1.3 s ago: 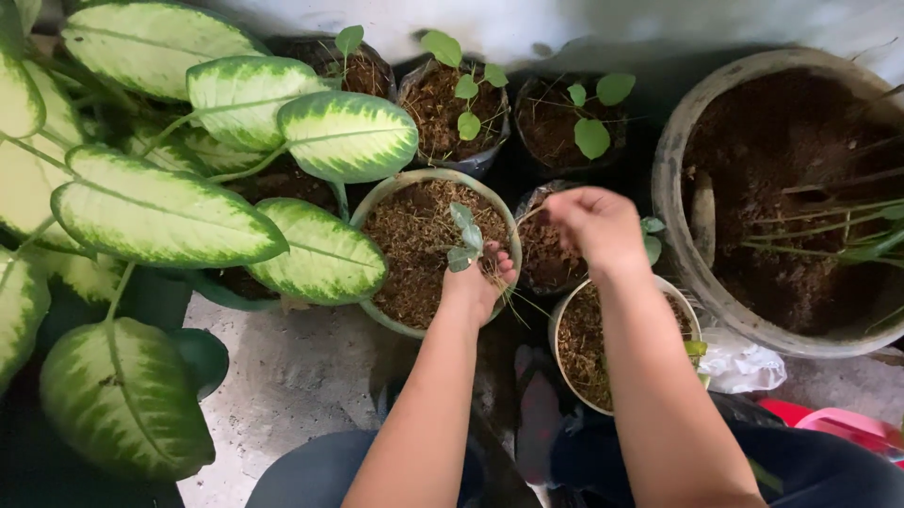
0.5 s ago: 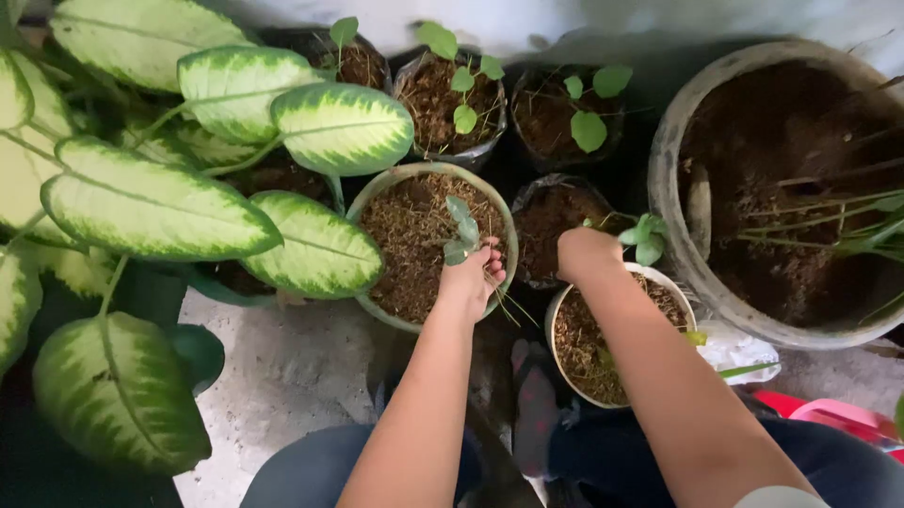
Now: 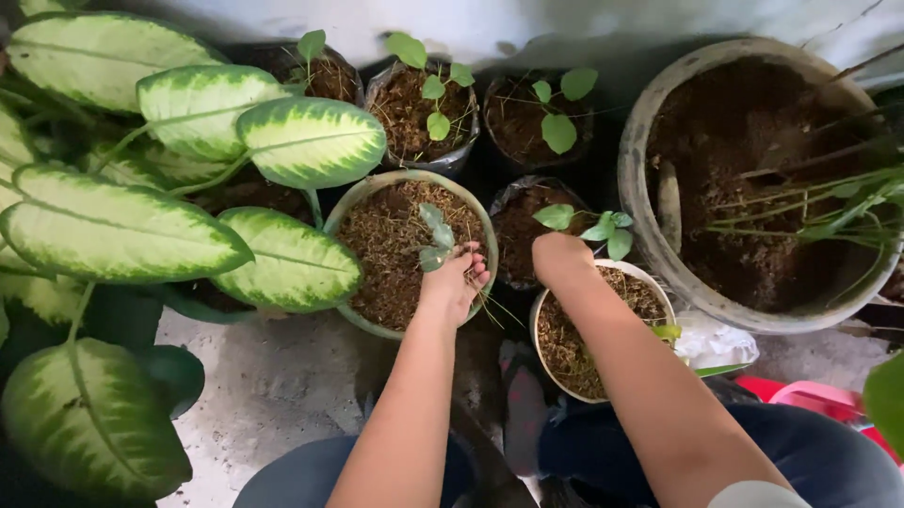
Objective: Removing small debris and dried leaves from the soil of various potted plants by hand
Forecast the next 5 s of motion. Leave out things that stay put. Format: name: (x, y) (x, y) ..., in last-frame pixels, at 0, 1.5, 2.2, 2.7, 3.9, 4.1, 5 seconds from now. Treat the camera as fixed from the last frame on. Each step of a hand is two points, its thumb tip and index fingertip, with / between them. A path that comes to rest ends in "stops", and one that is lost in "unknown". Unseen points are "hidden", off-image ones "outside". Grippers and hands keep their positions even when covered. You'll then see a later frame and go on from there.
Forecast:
bunch of dried stems and debris: (473, 281) (458, 289) (445, 285) (432, 288) (437, 275) (438, 264) (419, 270)
left hand: (469, 252)/(476, 247) (436, 263)/(441, 253) (428, 258)/(431, 252) (419, 269)/(420, 259) (418, 258)/(427, 254) (440, 256)/(437, 252) (414, 257)/(413, 251)
right hand: (549, 263)/(549, 260) (461, 219)/(454, 209) (477, 219)/(474, 196) (474, 208)/(469, 203) (458, 283)/(455, 280) (449, 298)/(450, 295) (470, 235)/(460, 231)

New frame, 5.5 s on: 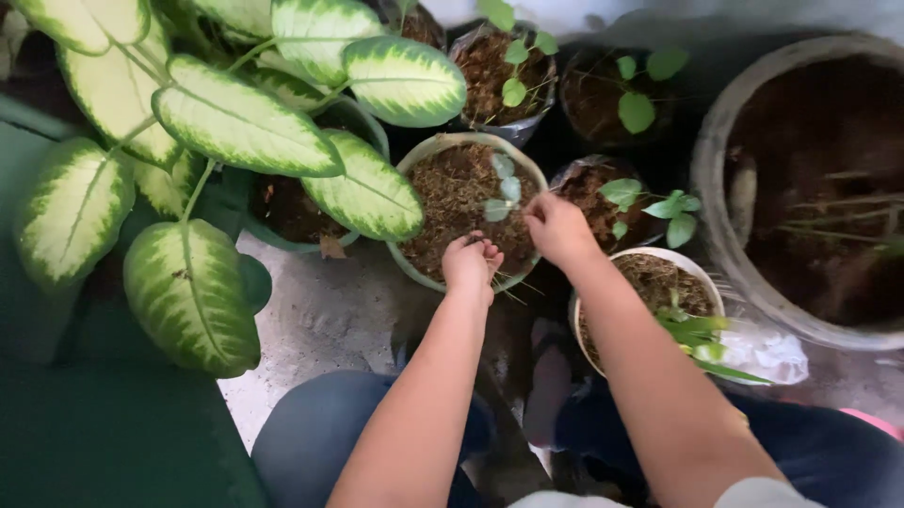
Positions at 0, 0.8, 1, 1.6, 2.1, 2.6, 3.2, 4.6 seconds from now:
bunch of dried stems and debris: (487, 262) (825, 329) outside outside outside hidden hidden hidden
left hand: (479, 240)/(481, 233) (795, 250)/(875, 284) outside outside outside outside outside (678, 345)/(680, 347)
right hand: (527, 215)/(529, 209) outside/(884, 291) outside outside outside outside outside (696, 343)/(691, 334)

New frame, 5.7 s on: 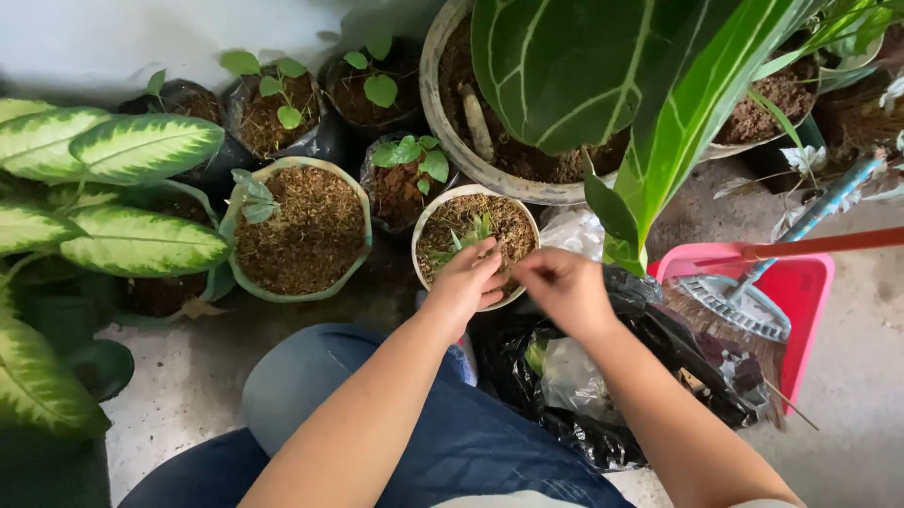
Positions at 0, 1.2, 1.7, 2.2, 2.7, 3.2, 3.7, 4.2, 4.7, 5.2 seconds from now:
small bunch of thin dry twigs: (501, 271) (487, 286) (498, 288) (485, 275) (480, 274) (475, 266) (491, 278) (510, 289) (641, 363) hidden
left hand: (496, 258)/(494, 243) (487, 259)/(491, 252) (484, 248)/(490, 252) (486, 260)/(486, 245) (488, 262)/(487, 245) (486, 261)/(486, 245) (492, 260)/(491, 245) (514, 272)/(514, 254) (641, 327)/(634, 334) (698, 387)/(670, 386)
right hand: (522, 273)/(520, 266) (535, 260)/(537, 254) (520, 272)/(519, 264) (479, 294)/(477, 277) (473, 298)/(470, 277) (463, 284)/(464, 271) (530, 278)/(529, 272) (565, 278)/(561, 270) (682, 389)/(671, 377) (706, 381)/(692, 349)

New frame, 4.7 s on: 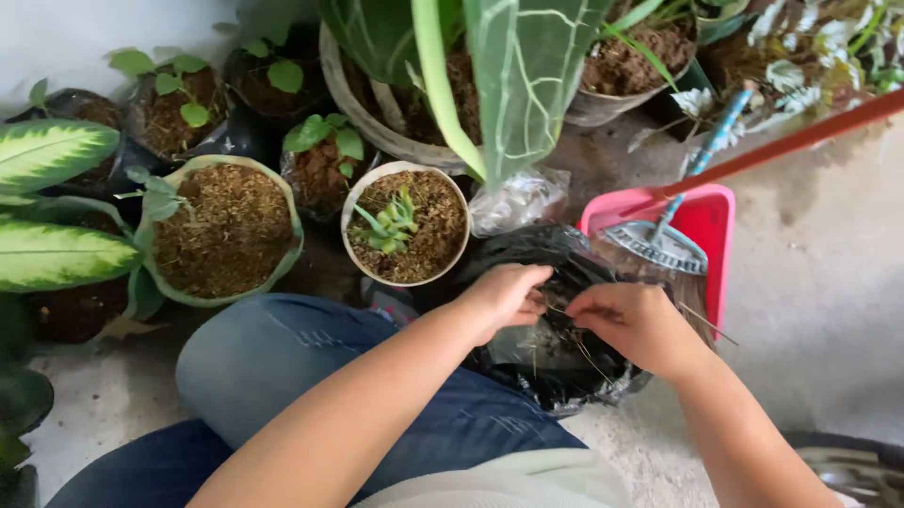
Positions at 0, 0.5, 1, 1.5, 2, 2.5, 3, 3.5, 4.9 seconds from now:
black plastic trash bag: (544, 325) (544, 325) (563, 312) (549, 309) (587, 324) (570, 314) (550, 289) stops
left hand: (547, 270)/(548, 279) (602, 315)/(587, 322) (542, 351)/(553, 342) (546, 348)/(572, 328) (598, 298)/(608, 273) (570, 310)/(575, 300) (396, 257)/(393, 248) (75, 264)/(22, 208) (118, 190)/(82, 146)
right hand: (584, 319)/(574, 310) (613, 309)/(596, 282) (646, 283)/(643, 262) (625, 344)/(616, 340) (673, 314)/(674, 302) (600, 365)/(598, 337) (404, 246)/(377, 186) (112, 281)/(39, 191) (211, 160)/(169, 105)

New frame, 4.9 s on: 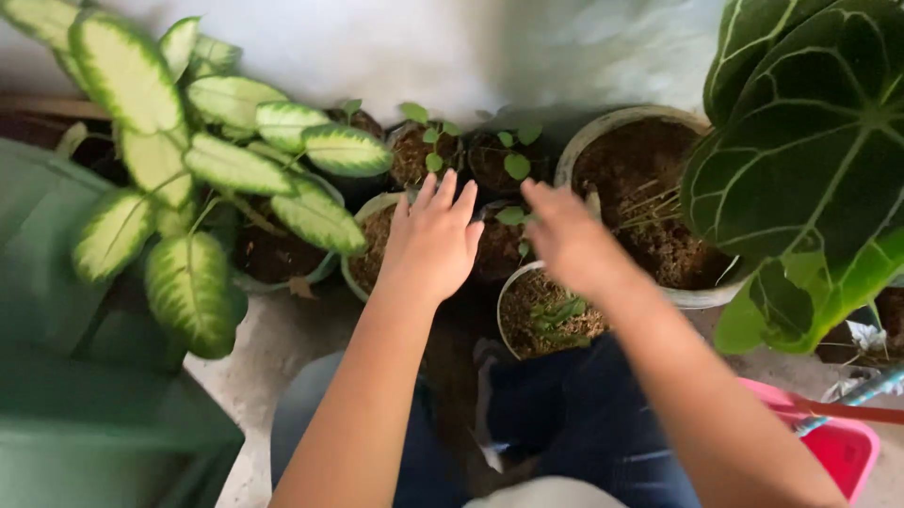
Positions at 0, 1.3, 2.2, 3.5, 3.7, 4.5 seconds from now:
left hand: (478, 223)/(468, 183) (449, 268)/(452, 245) (460, 284)/(465, 258) stops
right hand: (530, 227)/(528, 180) (484, 276)/(482, 265) (477, 291)/(473, 283) (492, 297)/(497, 295) (495, 294)/(498, 293) (496, 281)/(499, 280)

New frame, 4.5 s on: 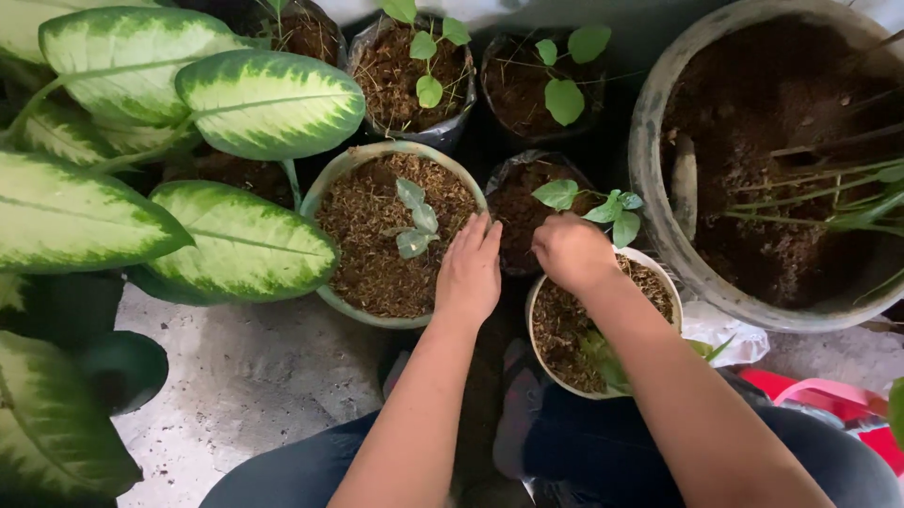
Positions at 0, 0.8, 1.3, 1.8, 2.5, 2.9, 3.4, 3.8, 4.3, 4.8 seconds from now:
left hand: (492, 254)/(497, 223) (494, 207)/(496, 192) (460, 202)/(484, 192) (447, 199)/(491, 190) (448, 197)/(492, 190) (449, 199)/(493, 197) (443, 191)/(493, 194) (438, 193)/(482, 190) (445, 193)/(484, 193) (449, 194)/(488, 193)
right hand: (538, 247)/(542, 246) (534, 228)/(526, 224) (536, 264)/(539, 253) (541, 254)/(547, 251) (552, 226)/(556, 215) (554, 205)/(558, 200) (520, 257)/(521, 248) (556, 228)/(557, 223) (568, 247)/(563, 237) (559, 252)/(561, 244)

